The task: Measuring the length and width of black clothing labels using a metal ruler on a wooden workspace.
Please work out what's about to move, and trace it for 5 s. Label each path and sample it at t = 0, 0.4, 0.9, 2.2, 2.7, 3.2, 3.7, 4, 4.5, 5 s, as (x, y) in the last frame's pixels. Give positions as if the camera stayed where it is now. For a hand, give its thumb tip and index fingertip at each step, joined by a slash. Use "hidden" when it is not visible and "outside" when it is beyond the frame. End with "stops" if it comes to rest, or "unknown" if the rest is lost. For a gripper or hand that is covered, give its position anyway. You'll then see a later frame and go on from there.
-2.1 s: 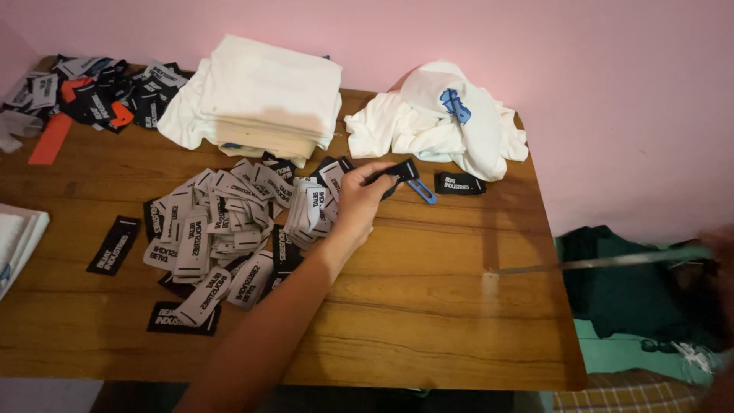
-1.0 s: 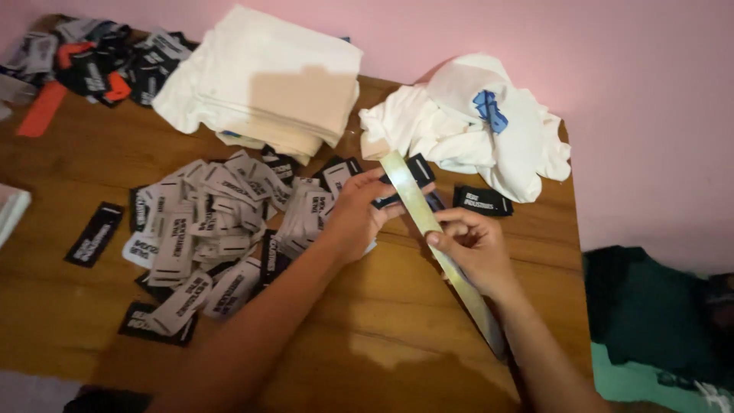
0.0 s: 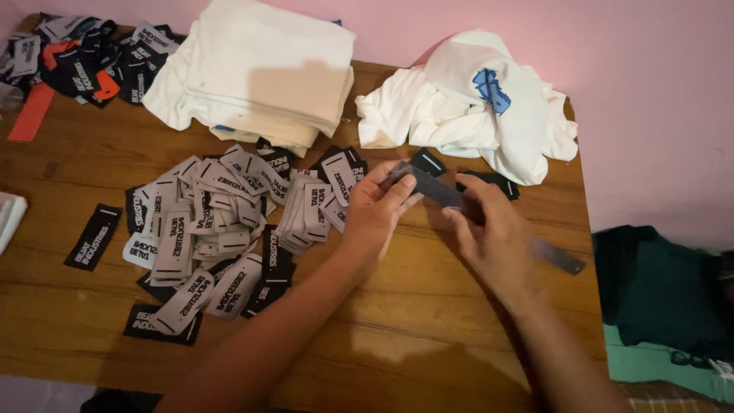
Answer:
metal ruler: (482, 218) (504, 202) (518, 197) (533, 195) (533, 194) (531, 194) (528, 195) (524, 194) (498, 185) (521, 189)
black clothing label: (414, 172) (421, 176) (412, 192) (418, 203) (417, 201) (420, 199) (426, 190) (426, 185) (421, 178) (424, 176)
left hand: (416, 177)/(415, 162) (421, 185)/(419, 165) (421, 191)/(416, 167) (414, 188)/(422, 179) (417, 183)/(427, 176) (417, 183)/(420, 171) (418, 201)/(415, 182) (424, 203)/(432, 171) (414, 189)/(428, 172) (415, 201)/(420, 174)
right hand: (445, 209)/(456, 176) (460, 199)/(464, 178) (469, 195)/(472, 175) (475, 199)/(472, 176) (474, 199)/(471, 176) (474, 199)/(472, 176) (471, 202)/(465, 179) (468, 202)/(461, 182) (477, 196)/(478, 163) (486, 200)/(486, 179)

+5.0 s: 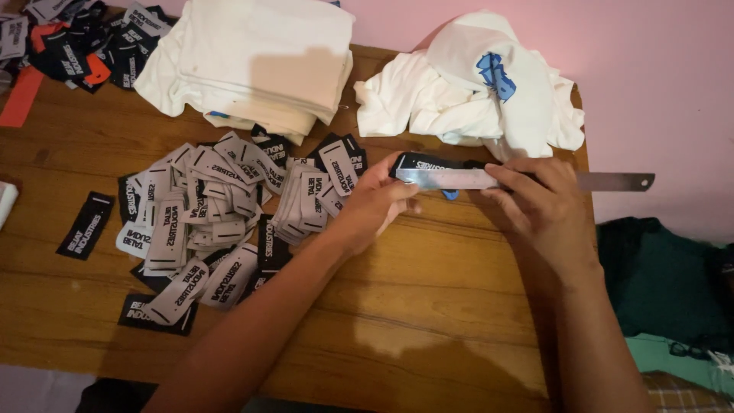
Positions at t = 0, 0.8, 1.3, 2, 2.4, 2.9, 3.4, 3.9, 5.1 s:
black clothing label: (424, 165) (424, 182) (424, 187) (423, 189) (424, 188) (420, 186) (428, 188) (428, 186) (418, 198)
left hand: (415, 192)/(420, 163) (372, 142)/(444, 165) (353, 138)/(444, 172) (354, 138)/(445, 173) (356, 139)/(445, 172) (368, 141)/(441, 170) (367, 142)/(431, 161) (372, 144)/(436, 161) (375, 136)/(425, 168)

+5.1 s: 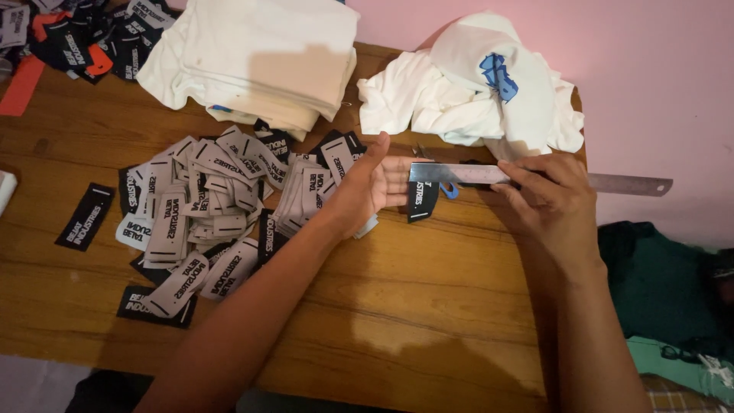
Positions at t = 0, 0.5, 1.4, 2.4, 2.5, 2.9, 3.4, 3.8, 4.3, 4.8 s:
metal ruler: (540, 179) (541, 178) (541, 180) (538, 181) (536, 180) (523, 184) stops
black clothing label: (422, 195) (421, 194) (429, 187) (429, 185) (431, 185) (428, 177) (430, 173) (430, 179) (429, 182) (425, 186)
right hand: (496, 186)/(499, 162) (496, 185)/(500, 163) (498, 186)/(499, 163) (496, 187)/(496, 164) (495, 189)/(495, 166) (482, 192)/(480, 172) stops

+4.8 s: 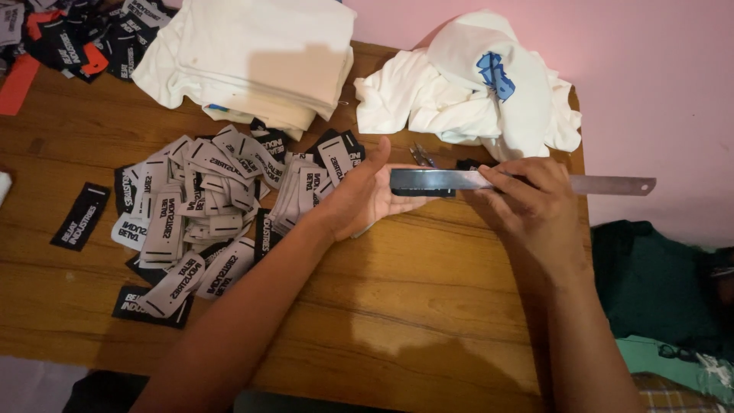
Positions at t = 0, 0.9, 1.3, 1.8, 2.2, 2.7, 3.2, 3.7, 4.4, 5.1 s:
black clothing label: (423, 185) (423, 184) (422, 186) (421, 188) (421, 186) (418, 175) stops
left hand: (378, 130)/(433, 168) (363, 130)/(440, 169) (352, 129)/(440, 170) (355, 130)/(440, 172) (353, 129)/(438, 169) (351, 123)/(435, 163) (347, 118)/(435, 158) stops

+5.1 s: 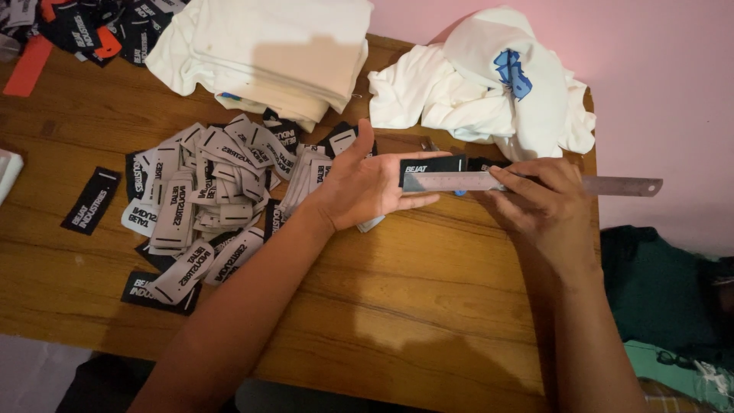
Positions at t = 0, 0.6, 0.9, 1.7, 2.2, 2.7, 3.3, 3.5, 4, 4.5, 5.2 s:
black clothing label: (434, 169) (433, 170) (432, 169) (431, 167) (430, 166) (430, 170) (430, 167) (432, 169) (433, 168) (431, 169) (403, 154)
left hand: (360, 113)/(450, 155) (359, 113)/(449, 156) (359, 112)/(450, 156) (364, 115)/(447, 152) (357, 114)/(450, 152) (358, 115)/(450, 153) (359, 113)/(451, 152) (361, 113)/(451, 154) (364, 117)/(452, 154) (372, 116)/(451, 152) (413, 149)/(413, 137)

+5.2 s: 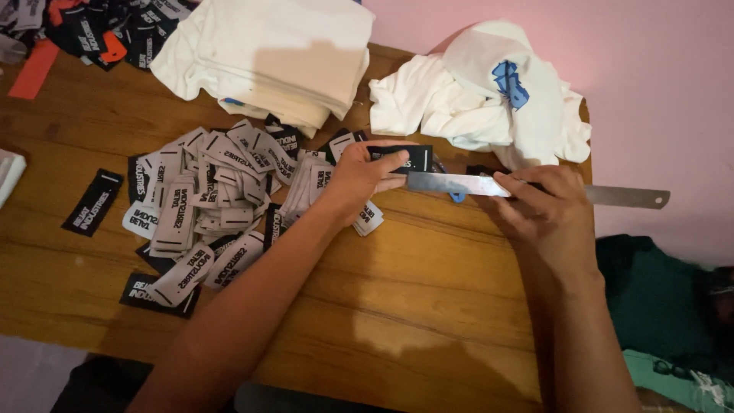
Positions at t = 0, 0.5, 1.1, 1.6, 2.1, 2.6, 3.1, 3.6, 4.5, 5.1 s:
metal ruler: (537, 190) (540, 189) (545, 189) (546, 188) (514, 211) (476, 243) stops
black clothing label: (401, 158) (398, 156) (399, 160) (398, 158) (396, 154) (412, 168) (438, 206) (498, 180) (496, 198) (440, 205)
stack of black labels: (486, 173) (486, 173) (486, 173) (486, 173) (486, 173) (486, 173) (486, 173) (486, 173) (518, 205) (473, 224)
left hand: (411, 153)/(411, 142) (403, 146)/(409, 144) (406, 145)/(408, 145) (405, 146)/(410, 146) (401, 143)/(406, 141) (420, 161)/(418, 146) (446, 203)/(454, 196) (439, 180)/(444, 173) (439, 189)/(447, 169) (465, 209)/(462, 190)
right hand: (496, 198)/(495, 176) (503, 194)/(508, 174) (504, 197)/(507, 174) (504, 195)/(508, 174) (488, 234)/(483, 206) (445, 262)/(438, 234) (433, 224)/(452, 174) (522, 177)/(513, 166) (494, 207)/(498, 183) (442, 208)/(461, 181)

